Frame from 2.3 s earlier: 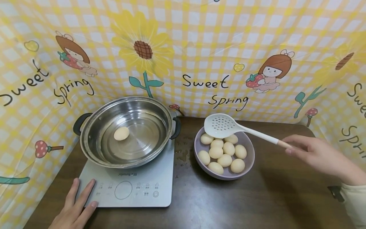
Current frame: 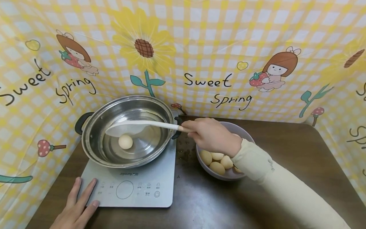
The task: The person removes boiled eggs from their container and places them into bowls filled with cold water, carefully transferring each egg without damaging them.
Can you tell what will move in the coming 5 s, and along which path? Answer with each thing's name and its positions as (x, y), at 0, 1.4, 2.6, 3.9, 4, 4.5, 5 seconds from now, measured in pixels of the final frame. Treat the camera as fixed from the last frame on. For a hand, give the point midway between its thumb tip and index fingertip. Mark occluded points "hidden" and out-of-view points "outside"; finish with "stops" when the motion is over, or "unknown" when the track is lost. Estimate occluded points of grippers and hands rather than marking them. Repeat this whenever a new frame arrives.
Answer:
white slotted spoon: (148, 123) (150, 145) (201, 135) (242, 125) (243, 123) (235, 135) (244, 123)
beige boiled egg: (126, 142) (124, 152) (185, 124) (210, 136) stops
right hand: (179, 131) (183, 141) (237, 142) (270, 148) (271, 147) (269, 161) (276, 158)

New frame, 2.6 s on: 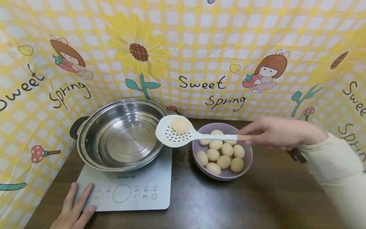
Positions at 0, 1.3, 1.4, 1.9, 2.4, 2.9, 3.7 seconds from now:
white slotted spoon: (197, 136) (236, 126) (237, 124) (230, 135) (238, 124) (250, 131) hidden
beige boiled egg: (180, 125) (206, 137) stops
right hand: (232, 142) (263, 147) (264, 146) (263, 159) (269, 157) (271, 164) unknown

